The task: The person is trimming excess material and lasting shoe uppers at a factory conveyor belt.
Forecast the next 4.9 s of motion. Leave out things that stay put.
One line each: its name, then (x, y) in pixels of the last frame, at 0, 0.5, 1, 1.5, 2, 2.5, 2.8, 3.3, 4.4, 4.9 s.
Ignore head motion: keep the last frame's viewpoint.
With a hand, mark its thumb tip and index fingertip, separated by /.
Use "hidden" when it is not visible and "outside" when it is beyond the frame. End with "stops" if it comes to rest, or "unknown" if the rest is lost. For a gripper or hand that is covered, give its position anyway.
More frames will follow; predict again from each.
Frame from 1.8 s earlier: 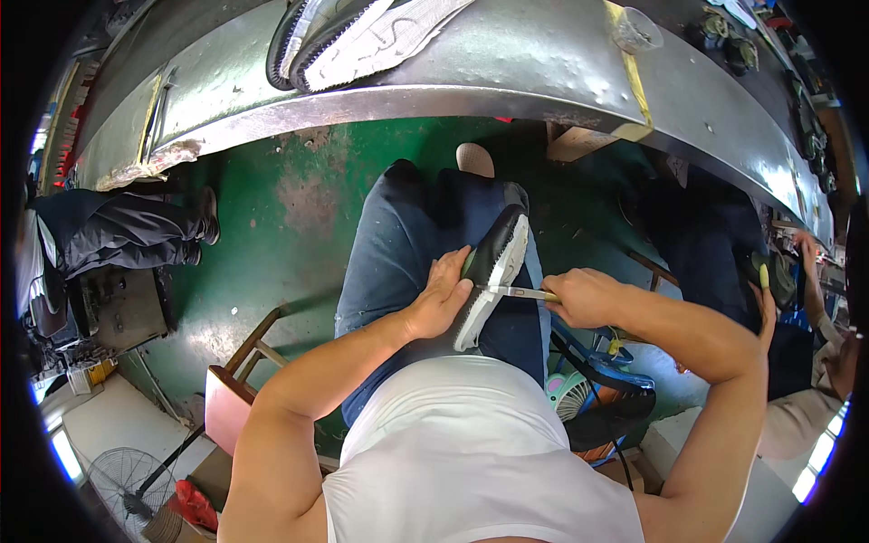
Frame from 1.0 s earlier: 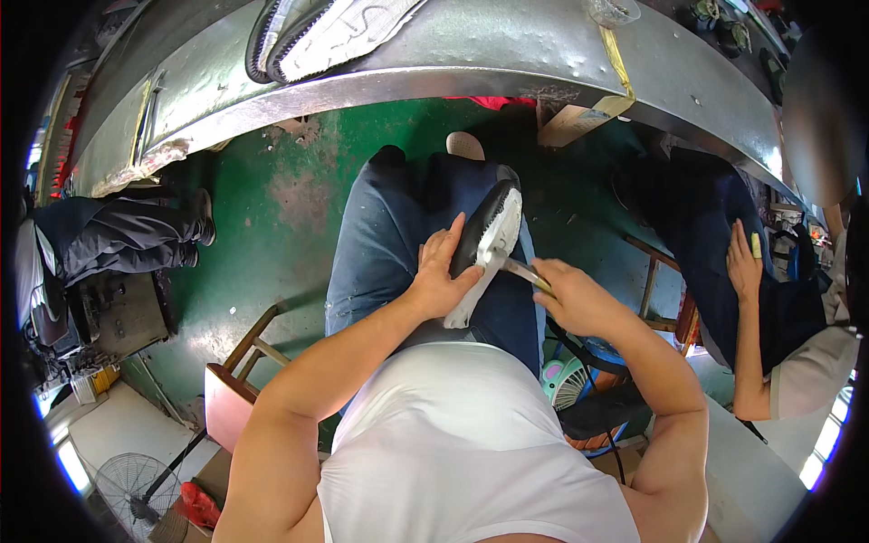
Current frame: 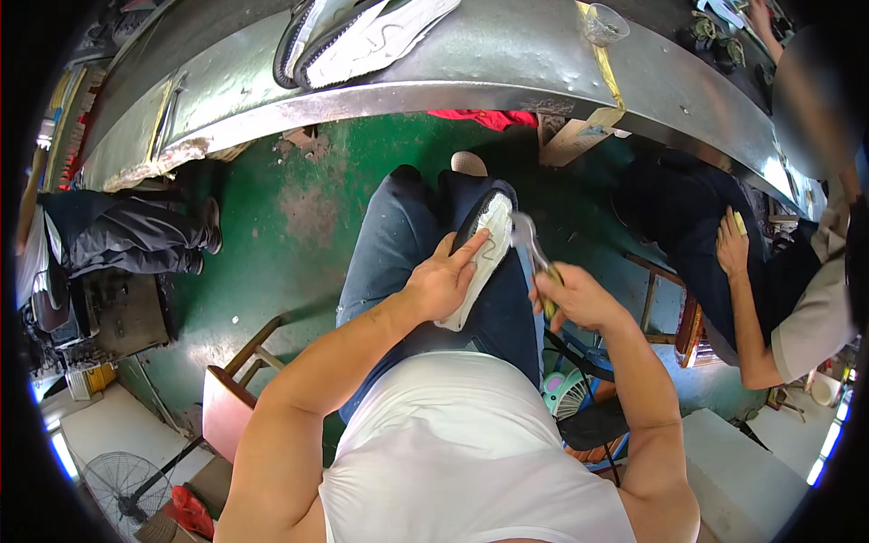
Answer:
metal lasting pliers with yellow handles: (538, 261) (503, 241) (498, 265) (529, 280) (527, 277) (520, 278) (518, 277) (514, 279) (532, 271) (476, 293)
black and green shoe with white underside: (478, 255) (478, 257) (472, 265) (483, 246) (497, 132) (513, 27) (522, 21) outside outside outside
black and green shoe with white underside: (376, 41) (376, 41) (376, 41) (376, 41) (376, 41) (376, 41) (376, 41) (376, 41) (432, 251) (433, 280)
left hand: (471, 267)/(483, 232) (469, 276)/(463, 228) (461, 304)/(446, 249) (483, 296)/(447, 231) (444, 122)/(515, 133) (513, 85)/(469, 37) (538, 124)/(476, 25) outside (436, 235)/(410, 165) (427, 253)/(420, 203)
right hand: (534, 275)/(530, 287) (511, 265)/(520, 278) (505, 294)/(520, 300) (525, 298)/(520, 309) (532, 286)/(518, 301) (527, 286)/(512, 302) (526, 283)/(510, 301) (527, 282)/(507, 303) (523, 299)/(521, 296) (481, 334)/(469, 320)

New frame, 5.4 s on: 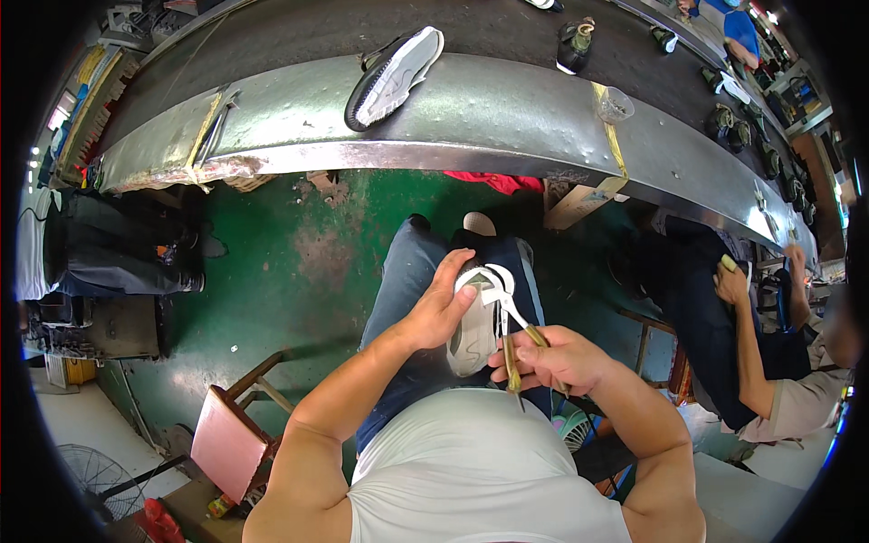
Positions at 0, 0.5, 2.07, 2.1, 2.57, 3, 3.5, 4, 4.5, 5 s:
metal lasting pliers with yellow handles: (509, 319) (512, 309) (522, 289) (520, 290) (520, 378) stops
black and green shoe with white underside: (474, 323) (476, 319) (476, 313) (475, 311) (485, 297) (496, 326) (498, 341) (492, 333) (487, 331) (496, 329)
left hand: (473, 288)/(470, 253) (477, 278)/(476, 250) (487, 266)/(482, 247) (486, 266)/(481, 247) (483, 321)/(463, 258) (501, 363)/(508, 299) (494, 292)/(510, 317) (489, 282)/(506, 307) (488, 270)/(503, 297) (492, 265)/(505, 289)
right hand: (517, 344)/(498, 348) (515, 334)/(506, 336) (500, 312)/(509, 300) (501, 314)/(510, 303) (523, 351)/(522, 336) (514, 312)/(487, 320) (514, 331)/(498, 348) (513, 325)/(498, 300) (508, 315)/(492, 294) (493, 355)/(500, 286)

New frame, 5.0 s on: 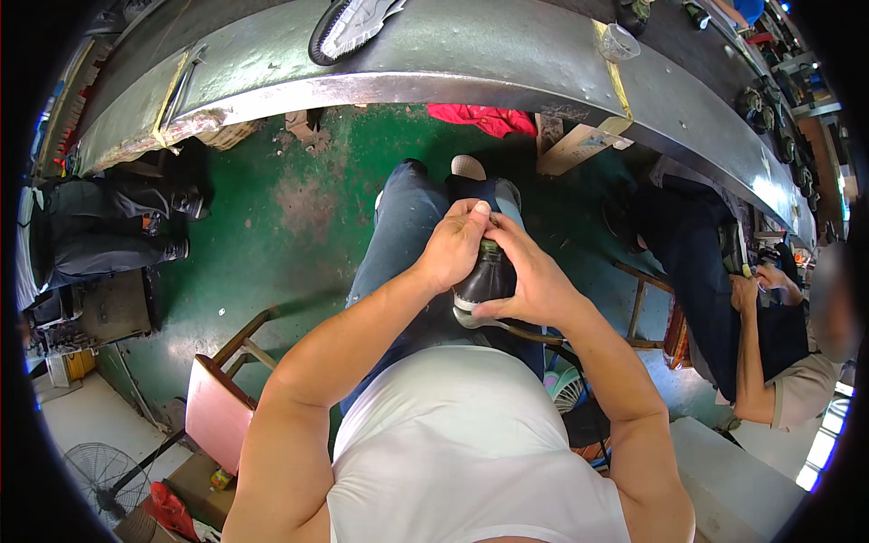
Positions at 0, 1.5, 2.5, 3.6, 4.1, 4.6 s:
metal lasting pliers with yellow handles: (516, 329) (505, 308) (513, 267) (500, 285) (487, 294) (546, 285)
black and green shoe with white underside: (483, 278) (486, 267) (490, 252) (471, 265) (471, 261) (460, 234)
left hand: (479, 207)/(494, 235) (458, 316)/(449, 257) (467, 270)/(460, 235) (455, 301)/(436, 260) (462, 320)/(442, 254) (454, 252)/(443, 200)
right hand: (480, 308)/(487, 231) (522, 328)/(522, 303) (531, 288)/(534, 274) (503, 300)/(512, 302) (494, 311)/(503, 315) (547, 302)/(533, 304)

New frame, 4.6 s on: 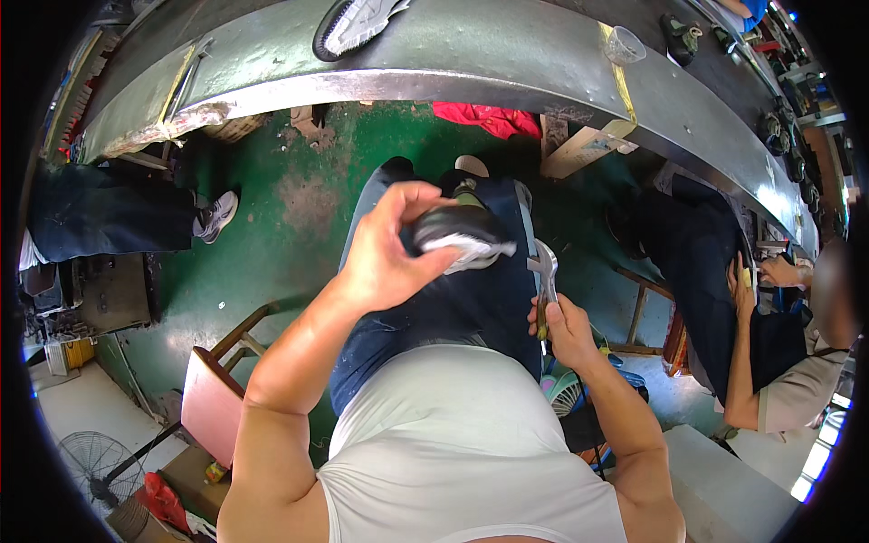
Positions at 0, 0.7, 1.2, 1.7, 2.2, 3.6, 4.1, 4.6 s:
metal lasting pliers with yellow handles: (545, 288) (509, 294) (507, 279) (515, 284) (504, 258) (519, 262) (547, 263) (497, 270)
black and green shoe with white underside: (459, 233) (485, 264) (487, 268) (486, 260) (482, 255) (493, 252) (490, 252) (483, 261)
left hand: (452, 252)/(442, 198) (454, 278)/(454, 272) (460, 268)/(462, 248) (474, 285)/(468, 232) (469, 264)/(458, 224) (477, 268)/(486, 226) (477, 264)/(496, 233) (470, 289)/(459, 232)
right hand: (546, 305)/(533, 306) (525, 330)/(518, 303) (534, 305)/(547, 300) (529, 302)/(526, 285) (506, 294)/(506, 291) (533, 275)/(536, 266) (540, 288)/(539, 293) (505, 289)/(515, 287)

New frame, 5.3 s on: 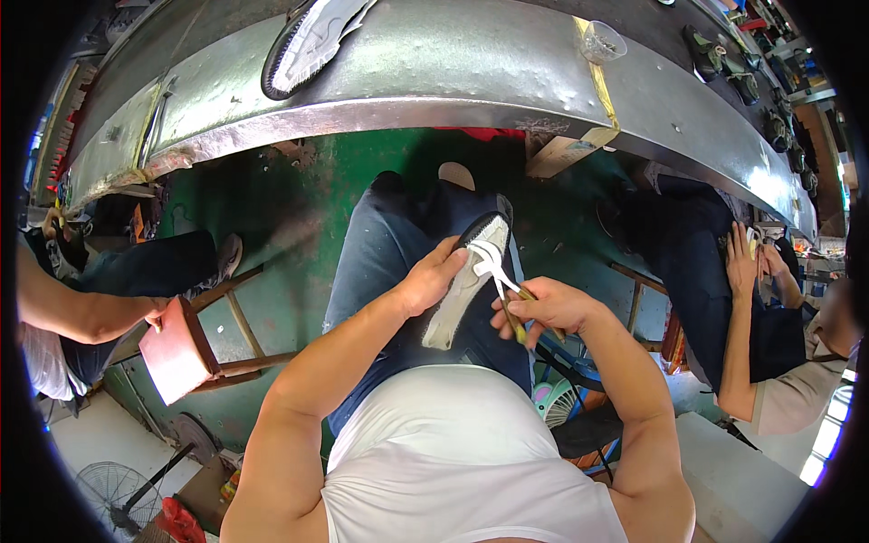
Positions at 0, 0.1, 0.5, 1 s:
metal lasting pliers with yellow handles: (502, 282) (497, 281) (511, 292) (493, 260)
left hand: (461, 248)/(470, 244) (460, 245)/(468, 241) (481, 251)/(477, 242) (478, 262)/(473, 248)
right hand: (506, 306)/(499, 310) (494, 305)/(493, 314) (513, 313)/(506, 323) (501, 275)/(509, 285)

